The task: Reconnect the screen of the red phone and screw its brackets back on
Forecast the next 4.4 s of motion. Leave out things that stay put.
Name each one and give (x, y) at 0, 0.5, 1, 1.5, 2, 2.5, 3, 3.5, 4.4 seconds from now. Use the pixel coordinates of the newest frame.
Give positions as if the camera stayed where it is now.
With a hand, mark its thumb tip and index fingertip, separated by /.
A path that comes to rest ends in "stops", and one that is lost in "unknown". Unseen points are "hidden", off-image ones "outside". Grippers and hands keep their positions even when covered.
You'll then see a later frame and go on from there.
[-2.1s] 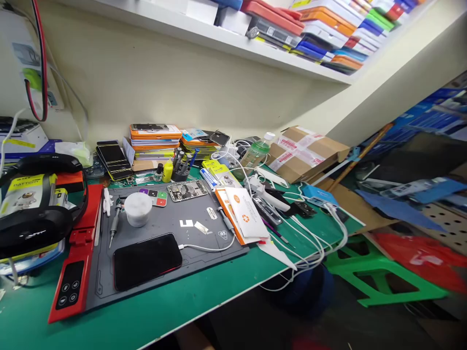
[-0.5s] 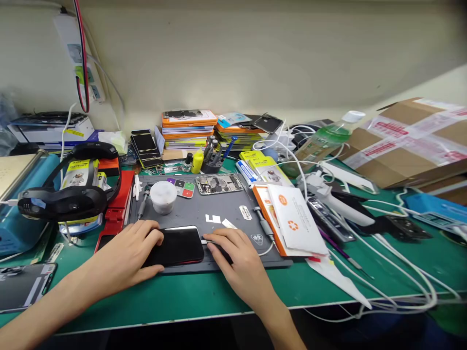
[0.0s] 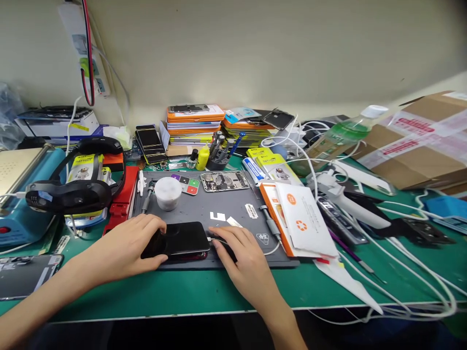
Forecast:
black phone screen: (177, 238) (177, 229) (175, 218) (174, 213) stops
white charging cable: (247, 250) (247, 250) (250, 251) (251, 252) (252, 254) (254, 256) (255, 254) (257, 260) (259, 254)
left hand: (163, 255)/(164, 236) (165, 232)/(159, 226) (162, 205)/(157, 213) (152, 200)/(154, 201) (193, 268)/(203, 251) (190, 263)/(199, 244) (193, 263)/(197, 244) (190, 262)/(197, 244) (194, 265)/(196, 246)
right hand: (216, 240)/(208, 230) (216, 242)/(208, 235) (216, 243)/(207, 236) (211, 242)/(207, 239) (211, 237)/(209, 240) (210, 240)/(210, 241) (208, 241)/(206, 245) (210, 243)/(207, 247) (224, 245)/(227, 246)

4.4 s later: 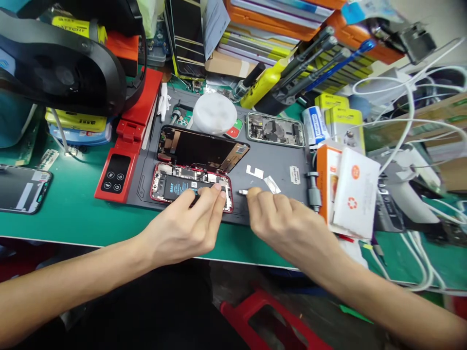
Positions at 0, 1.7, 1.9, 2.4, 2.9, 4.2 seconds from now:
white charging cable: (278, 212) (280, 230) (283, 225) stops
left hand: (216, 212)/(223, 193) (150, 139)/(164, 113) (154, 138)/(160, 118) (151, 141)/(165, 120) (152, 144)/(165, 128) (145, 178)/(162, 155)
right hand: (257, 198)/(252, 199) (263, 223)/(263, 196) (262, 223)/(262, 198) (254, 173)/(251, 146) (240, 161)/(238, 154) (234, 192)/(225, 184)

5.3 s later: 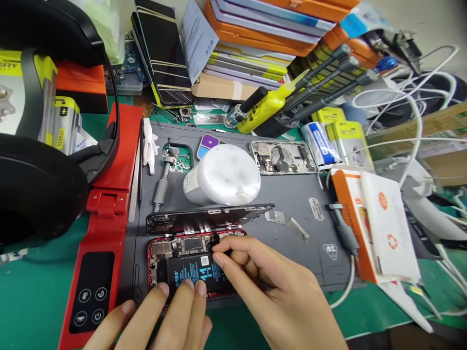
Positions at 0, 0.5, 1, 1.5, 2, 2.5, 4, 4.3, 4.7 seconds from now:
right hand: (219, 251)/(217, 256) (221, 248)/(218, 257) (236, 259)/(227, 257) (228, 273)/(218, 264) (207, 256)/(195, 261) (223, 285)/(203, 262) (210, 251)/(209, 261) (213, 250)/(210, 260) (212, 249)/(207, 265)

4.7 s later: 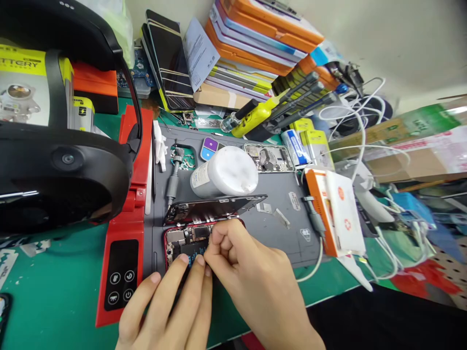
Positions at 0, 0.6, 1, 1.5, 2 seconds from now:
right hand: (221, 235)/(218, 248) (224, 235)/(223, 231) (220, 231)/(219, 236) (217, 231)/(217, 234) (217, 231)/(214, 234)

